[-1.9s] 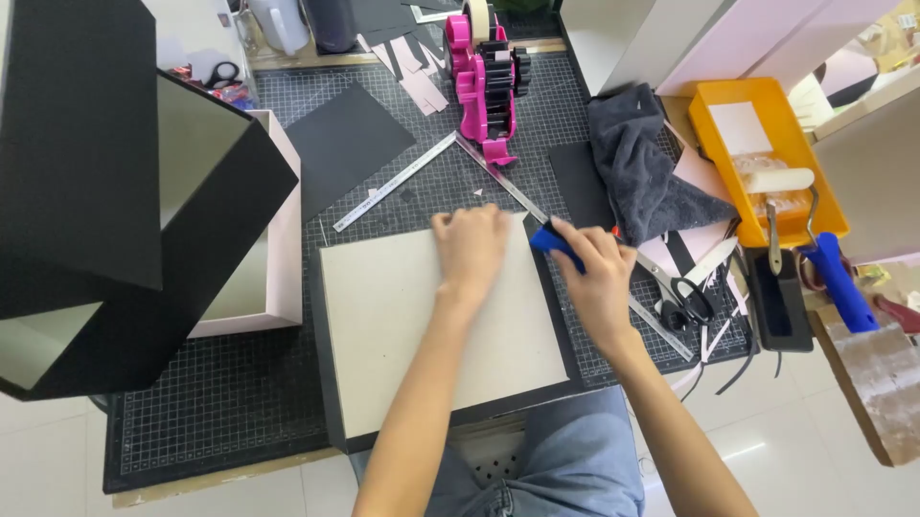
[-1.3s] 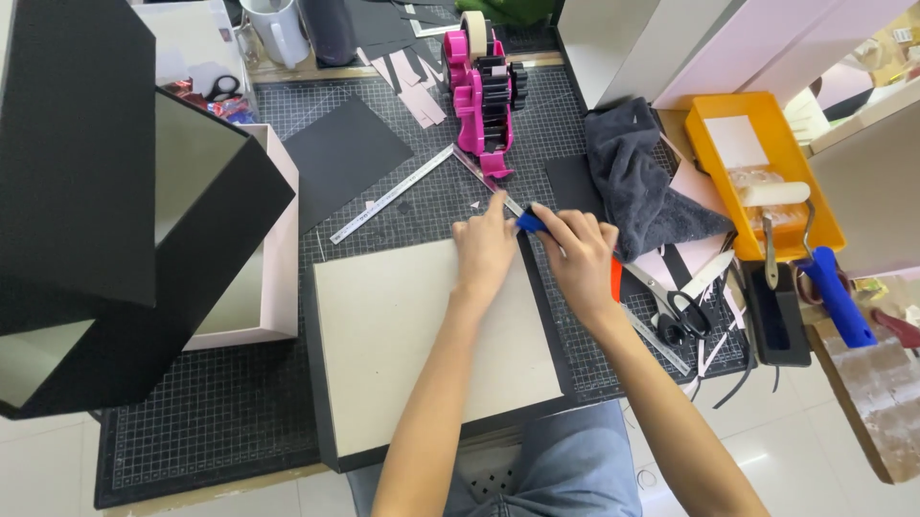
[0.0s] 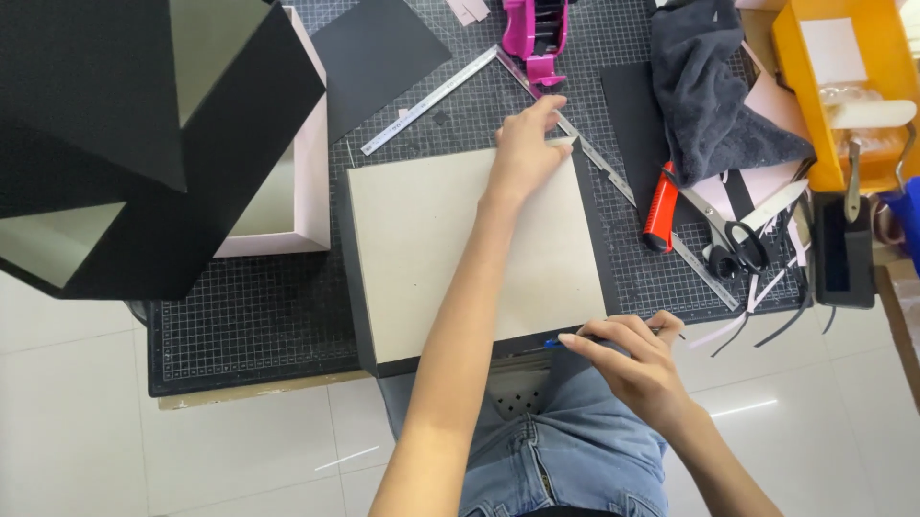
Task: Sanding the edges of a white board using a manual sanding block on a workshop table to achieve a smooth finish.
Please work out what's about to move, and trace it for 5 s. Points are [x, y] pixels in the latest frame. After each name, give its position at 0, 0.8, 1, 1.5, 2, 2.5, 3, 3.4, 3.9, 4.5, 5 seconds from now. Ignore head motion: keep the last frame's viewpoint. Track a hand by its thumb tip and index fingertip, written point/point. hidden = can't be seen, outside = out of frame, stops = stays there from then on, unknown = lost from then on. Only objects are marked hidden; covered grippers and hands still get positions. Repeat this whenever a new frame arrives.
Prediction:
blue and black squeegee block: [572, 342] [560, 341] [599, 293] [660, 278] [648, 284] [644, 273] [642, 255] [639, 232] [628, 204] [623, 176] [619, 153]
right hand: [590, 338]/[565, 341] [588, 334]/[551, 341] [609, 293]/[616, 284] [650, 290]/[660, 274] [640, 300]/[659, 272] [638, 289]/[663, 259] [633, 275]/[660, 245] [627, 252]/[657, 223] [623, 225]/[649, 198] [613, 196]/[642, 166] [605, 173]/[634, 144]

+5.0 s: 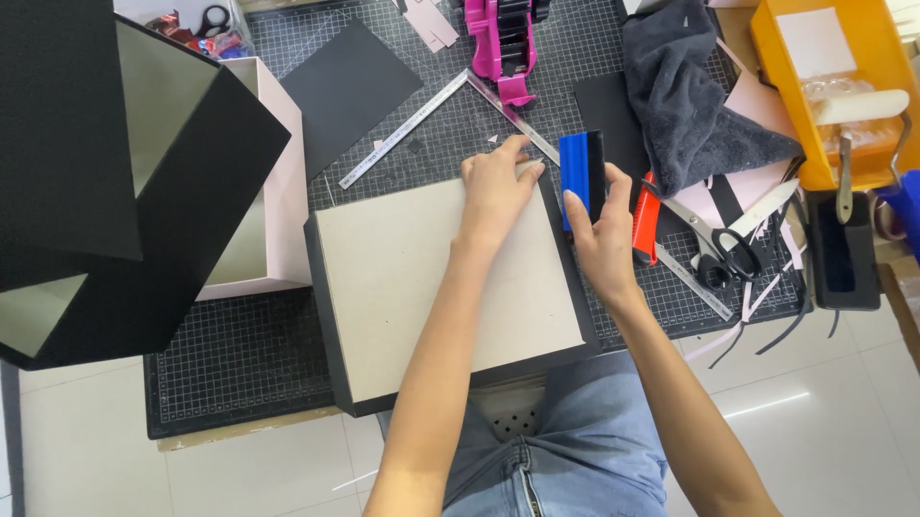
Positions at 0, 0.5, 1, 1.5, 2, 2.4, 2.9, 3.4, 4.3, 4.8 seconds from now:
blue and black squeegee block: [582, 178] [574, 151] [566, 127] [560, 112] [599, 107] [574, 148] [610, 167] [639, 338] [585, 299] [582, 237]
left hand: [540, 165]/[531, 139] [539, 165]/[530, 140] [537, 166]/[530, 141] [538, 168]/[530, 142] [538, 168]/[530, 138] [517, 166]/[505, 110] [511, 165]/[502, 105] [506, 166]/[510, 114] [513, 165]/[520, 124] [514, 165]/[520, 125]
right hand: [570, 199]/[597, 167] [564, 172]/[590, 142] [552, 144]/[579, 116] [549, 130]/[573, 103] [597, 115]/[606, 97] [576, 166]/[572, 134] [610, 187]/[612, 152] [614, 359]/[656, 317] [594, 298]/[582, 274] [586, 240]/[585, 215]

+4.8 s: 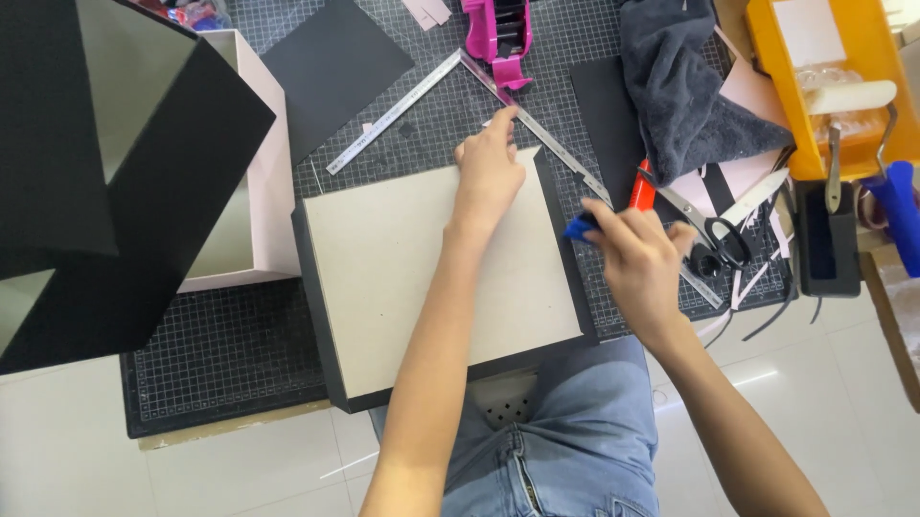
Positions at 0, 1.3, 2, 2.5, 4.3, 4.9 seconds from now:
white board box with black paper edges: [441, 277] [442, 278] [444, 277] [444, 279] [453, 251] [448, 243]
blue and black squeegee block: [582, 227] [551, 148] [561, 215] [563, 245] [607, 224] [603, 259]
wooden-handled glue brush: [834, 169] [834, 169] [834, 169] [834, 169] [834, 169] [856, 140]
left hand: [511, 151]/[516, 109] [510, 150]/[515, 110] [511, 149]/[517, 110] [512, 147]/[518, 109] [487, 378]/[448, 348] [498, 360]/[504, 332]
right hand: [586, 230]/[586, 204] [552, 145]/[552, 122] [568, 215]/[561, 191] [576, 245]/[561, 221] [604, 239]/[624, 205] [870, 144]/[885, 143]

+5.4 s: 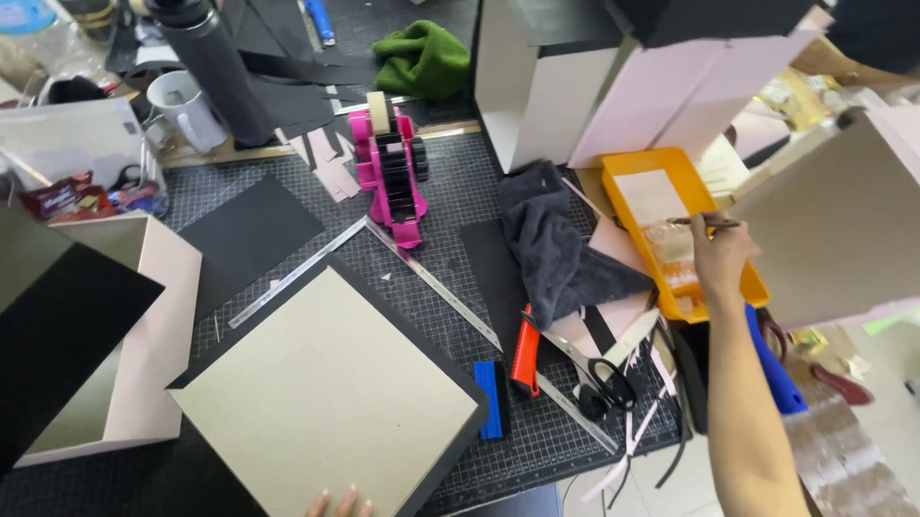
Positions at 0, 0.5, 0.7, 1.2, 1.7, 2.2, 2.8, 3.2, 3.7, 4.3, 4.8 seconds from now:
white board box with black paper edges: [327, 402] [330, 403] [332, 403] [342, 404] [348, 403] [348, 399] [347, 401] [345, 407] [349, 400] [361, 395] [362, 393]
wooden-handled glue brush: [704, 223] [693, 214] [704, 220] [578, 454] outside [545, 460] [576, 399] [583, 396] outside outside outside
right hand: [696, 216]/[696, 222] [682, 211]/[676, 224] [696, 214]/[688, 230] [555, 447]/[540, 440] outside [491, 448]/[490, 461] [522, 380]/[518, 388] [530, 389]/[525, 402] outside outside outside

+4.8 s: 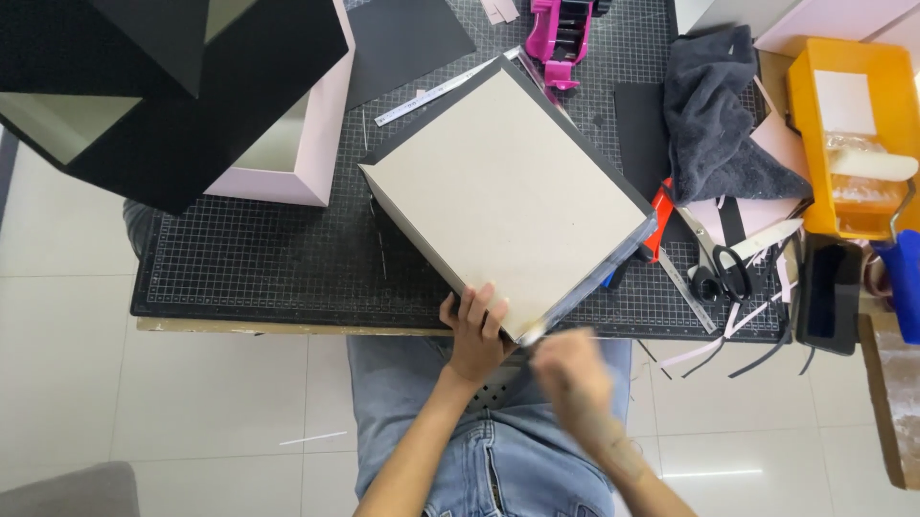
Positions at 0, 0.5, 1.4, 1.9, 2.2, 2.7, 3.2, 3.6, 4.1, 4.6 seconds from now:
white board box with black paper edges: [507, 204] [504, 208] [505, 204] [508, 202] [507, 203] [507, 205] [510, 204] [507, 207] [543, 215] [500, 235]
blue and black squeegee block: [611, 276] [611, 276] [611, 276] [611, 276] [611, 276] [611, 276] [611, 276] [611, 276] [621, 261] [631, 245]
wooden-handled glue brush: [586, 405] [624, 394] [684, 281] [599, 364] [742, 224] [740, 248] [627, 370] [887, 208] [850, 226] [850, 226]
left hand: [527, 330]/[504, 305] [510, 324]/[502, 308] [526, 336]/[507, 306] [526, 345]/[506, 305] [526, 340]/[504, 304] [531, 342]/[504, 308] [513, 341]/[506, 312] [532, 338]/[528, 318] [616, 309]/[606, 255] [612, 156]/[573, 155]
right hand: [550, 355]/[543, 358] [565, 360]/[555, 366] [626, 265]/[626, 277] [568, 333]/[568, 344] [690, 210]/[682, 222] [705, 219]/[693, 228] [585, 356]/[573, 357] [886, 194]/[874, 189] [624, 275]/[622, 250] [615, 260]/[658, 228]

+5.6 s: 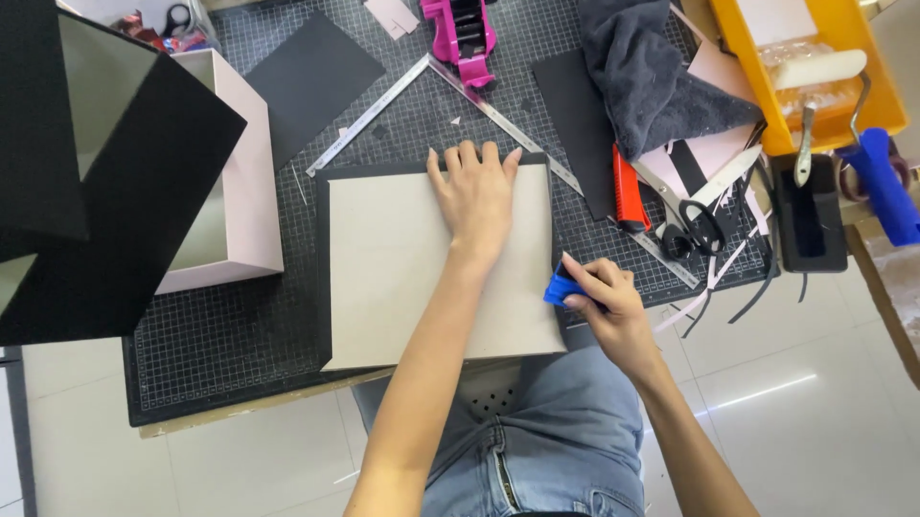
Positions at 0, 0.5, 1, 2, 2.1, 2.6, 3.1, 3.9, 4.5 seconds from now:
blue and black squeegee block: [565, 289] [567, 322] [548, 137] [607, 152] [620, 142] [645, 95] [623, 114] [567, 159] [541, 144]
left hand: [520, 150]/[492, 163] [518, 149]/[496, 162] [519, 149]/[505, 160] [571, 167]/[530, 153] [569, 175]/[528, 151] [551, 184]/[526, 149] [551, 184]/[526, 151] [550, 183]/[530, 154] [543, 189]/[516, 123]
right hand: [568, 310]/[562, 269] [566, 330]/[563, 291] [539, 146]/[558, 104] [604, 138]/[618, 119] [621, 133]/[637, 119] [645, 98]/[664, 83] [636, 94]/[638, 95] [569, 159]/[576, 120] [543, 159]/[551, 122]

